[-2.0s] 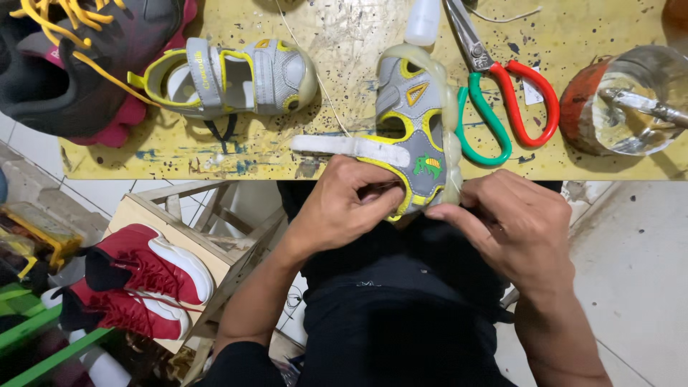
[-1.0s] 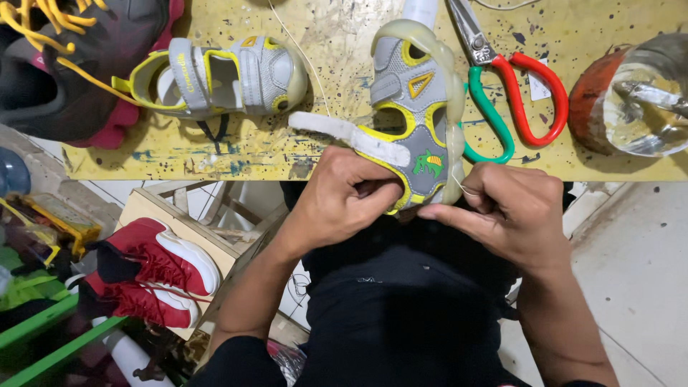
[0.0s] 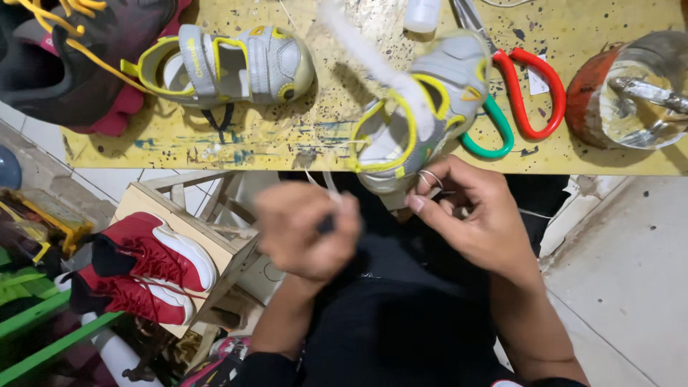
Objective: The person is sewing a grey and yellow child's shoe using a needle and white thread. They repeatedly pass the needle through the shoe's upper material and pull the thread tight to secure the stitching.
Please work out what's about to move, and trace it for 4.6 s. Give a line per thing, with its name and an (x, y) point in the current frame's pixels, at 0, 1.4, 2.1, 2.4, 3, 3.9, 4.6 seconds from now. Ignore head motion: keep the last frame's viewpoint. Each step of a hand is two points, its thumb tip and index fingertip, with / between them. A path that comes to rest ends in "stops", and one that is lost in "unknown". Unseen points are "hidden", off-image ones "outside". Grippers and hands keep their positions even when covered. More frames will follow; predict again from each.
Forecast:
grey and yellow child's sandal with open strap: (425, 116) (438, 117) (441, 117) (441, 118) (441, 118) (443, 117) (447, 116)
white thread: (428, 178) (351, 143) (353, 143) (352, 143) (353, 144) (355, 143) (360, 144)
wooden-handled needle awl: (460, 210) (464, 222) (474, 221) (474, 222) (473, 225) (480, 225) (485, 220)
left hand: (347, 194)/(337, 204) (414, 196)/(402, 181) (417, 197)/(406, 183) (417, 199)/(404, 186) (418, 199)/(406, 183) (421, 199)/(413, 186) (425, 197)/(419, 190)
right hand: (409, 198)/(423, 200) (444, 194)/(433, 186) (446, 197)/(436, 184) (443, 200)/(436, 187) (445, 196)/(435, 188) (450, 198)/(438, 188) (455, 197)/(441, 186)

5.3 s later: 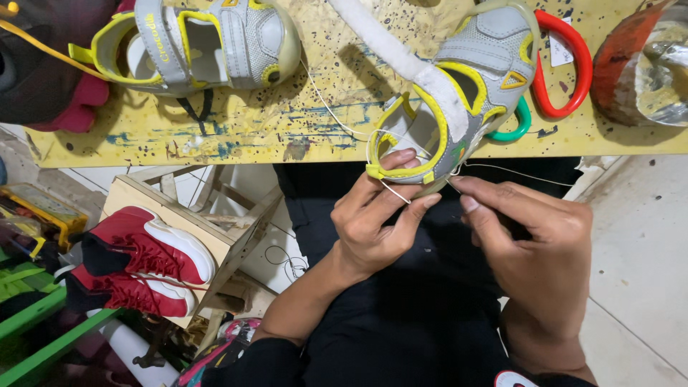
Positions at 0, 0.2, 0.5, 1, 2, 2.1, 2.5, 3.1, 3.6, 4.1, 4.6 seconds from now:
grey and yellow child's sandal with open strap: (459, 100) (460, 101) (461, 100) (468, 100) (488, 117) (490, 117) (488, 115) (487, 112) stops
wooden-handled needle awl: (503, 218) (501, 220) (504, 219) (495, 209) hidden hidden hidden (499, 199) (501, 197) (498, 198) hidden
left hand: (433, 193)/(425, 184) (433, 192)/(425, 184) (434, 193)/(427, 187) (437, 189)/(439, 187) (420, 211)/(432, 194) (419, 211)/(434, 193) (421, 206)/(432, 187) (421, 203)/(426, 183) (418, 197)/(431, 183) stops
right hand: (467, 190)/(453, 177) (470, 189)/(456, 180) (470, 190)/(456, 181) (465, 188)/(496, 128) (484, 190)/(500, 176) (477, 188)/(500, 174) (478, 188)/(507, 179) (477, 185)/(502, 178) (473, 185)/(505, 175) (477, 185)/(507, 176) (482, 188)/(511, 170)

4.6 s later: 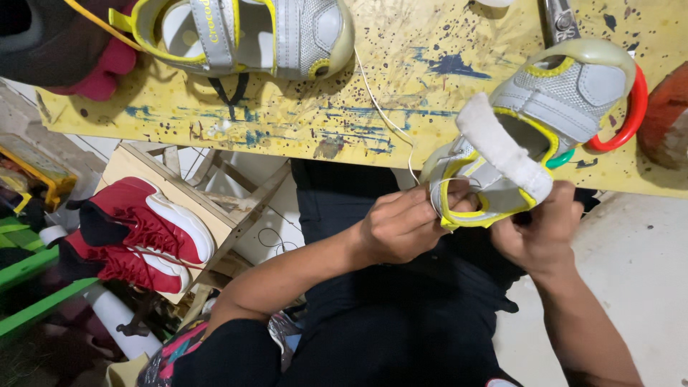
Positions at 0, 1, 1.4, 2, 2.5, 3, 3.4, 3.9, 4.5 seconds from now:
grey and yellow child's sandal with open strap: (527, 131) (524, 133) (524, 130) (522, 123) (532, 130) (525, 131) (543, 114) (531, 120) (538, 127)
white thread: (405, 137) (402, 137) (403, 137) (408, 131) (402, 188) (337, 144) (343, 138) (439, 158) (429, 107)
wooden-handled needle awl: hidden hidden hidden (517, 215) (560, 240) (551, 234) (582, 221) (582, 231) (602, 241)
left hand: (449, 215)/(470, 200) (449, 215)/(463, 200) (450, 218)/(462, 201) (456, 211)/(478, 202) (487, 241)/(456, 243) (456, 222)/(462, 222) (479, 209)/(482, 192) (495, 305)/(500, 296) (499, 224)/(508, 225)
right hand: (502, 206)/(535, 192) (501, 206)/(529, 193) (495, 203)/(530, 193) (494, 202)/(528, 190) (523, 227)/(558, 173) (520, 224)/(546, 169) (539, 202)/(576, 150) (538, 211)/(561, 204) (545, 213)/(563, 232)

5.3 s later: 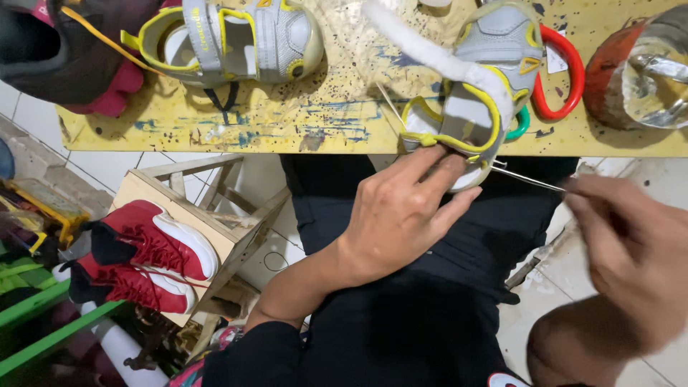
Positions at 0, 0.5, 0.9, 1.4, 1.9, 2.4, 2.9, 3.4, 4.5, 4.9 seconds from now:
grey and yellow child's sandal with open strap: (482, 95) (474, 97) (493, 111) (483, 98) (469, 85) (482, 87) (438, 81) (448, 80) (490, 78) (464, 80)
white thread: (527, 180) (522, 189) (508, 190) (465, 199) (501, 164) (486, 171) (455, 158) (364, 173) (400, 120) (392, 127)
wooden-handled needle awl: (591, 204) (528, 230) (532, 222) hidden hidden hidden hidden hidden hidden hidden
left hand: (477, 184)/(462, 167) (431, 172)/(440, 169) (475, 199)/(448, 183) (450, 177)/(438, 172) (415, 167)/(417, 155) (424, 176)/(436, 160) (412, 169)/(421, 155) (307, 191)/(311, 203) (443, 165)/(453, 147) (438, 170)/(454, 151)
right hand: (574, 193)/(570, 187) (556, 204)/(550, 207) (553, 185)/(546, 197) (486, 263)/(480, 230) (521, 206)/(569, 172) (514, 196)/(529, 164) (422, 152)/(471, 101) (460, 148)/(489, 114) (436, 180)/(497, 157) (440, 179)/(484, 168)

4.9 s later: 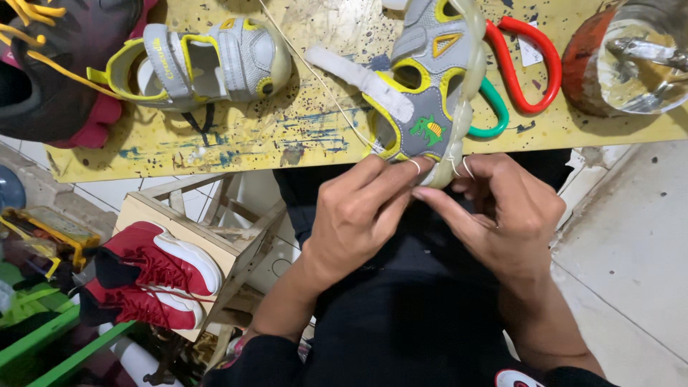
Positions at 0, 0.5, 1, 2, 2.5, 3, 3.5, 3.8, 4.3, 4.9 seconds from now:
grey and yellow child's sandal with open strap: (430, 88) (440, 91) (430, 87) (434, 86) (420, 99) (362, 191) (341, 178) (351, 146) (364, 130) (356, 125)
white thread: (363, 140) (359, 130) (354, 130) (331, 162) (458, 170) (404, 242) (418, 187) stops
wooden-handled needle awl: hidden hidden hidden hidden hidden (444, 221) (510, 230) (460, 232) (418, 228) (403, 218)
left hand: (413, 180)/(427, 161) (407, 175)/(429, 157) (403, 172)/(425, 156) (324, 175)/(299, 176) (394, 179)/(388, 169) (351, 266)/(330, 254) (352, 255)/(329, 239) (367, 222)/(349, 212) (375, 213)/(354, 200) (373, 206)/(346, 196)
right hand: (417, 188)/(461, 174) (415, 190)/(463, 172) (413, 184)/(461, 173) (424, 180)/(464, 168) (445, 195)/(454, 162) (433, 241)/(431, 223) (503, 233)/(497, 198) (450, 239)/(442, 208) (403, 209)/(385, 199) (387, 212)/(375, 201)

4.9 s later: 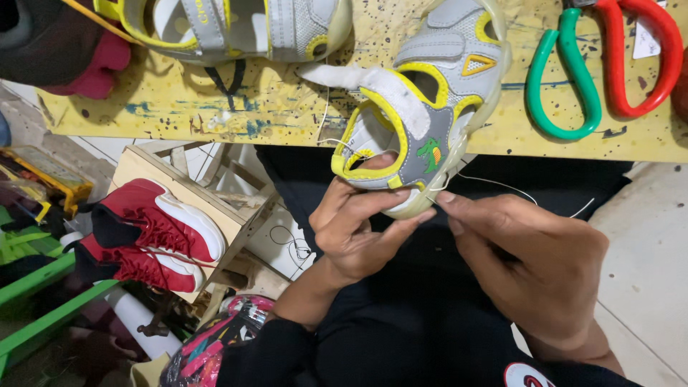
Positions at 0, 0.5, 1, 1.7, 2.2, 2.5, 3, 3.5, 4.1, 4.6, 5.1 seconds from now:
grey and yellow child's sandal with open strap: (428, 110) (432, 112) (433, 113) (439, 113) (447, 112) (449, 109) (453, 107) (453, 108) (450, 106) (456, 102) (452, 94)
white thread: (495, 183) (495, 183) (495, 183) (495, 183) (495, 183) (495, 183) (361, 156) (360, 156) (361, 155) (365, 153) (355, 127)
wooden-handled needle awl: (473, 228) (474, 230) (484, 236) (497, 239) (512, 244) (516, 237) (512, 227) (508, 218) (509, 216) (506, 210) (509, 207)
left hand: (429, 206)/(403, 192) (432, 208)/(407, 196) (435, 207)/(410, 199) (439, 209)/(417, 200) (446, 206)/(430, 203) (444, 205)/(438, 205) (446, 203)/(439, 200) (447, 204)/(444, 204) (450, 205)/(441, 198) (451, 202)/(446, 197) (434, 202)/(435, 188)
right hand: (452, 218)/(441, 204) (456, 216)/(442, 204) (462, 215)/(441, 199) (471, 215)/(451, 202) (478, 220)/(458, 200) (483, 211)/(460, 197) (468, 203)/(462, 198) (462, 198)/(469, 201) (458, 194)/(469, 197) (466, 181)/(470, 189) (472, 177)/(470, 178)

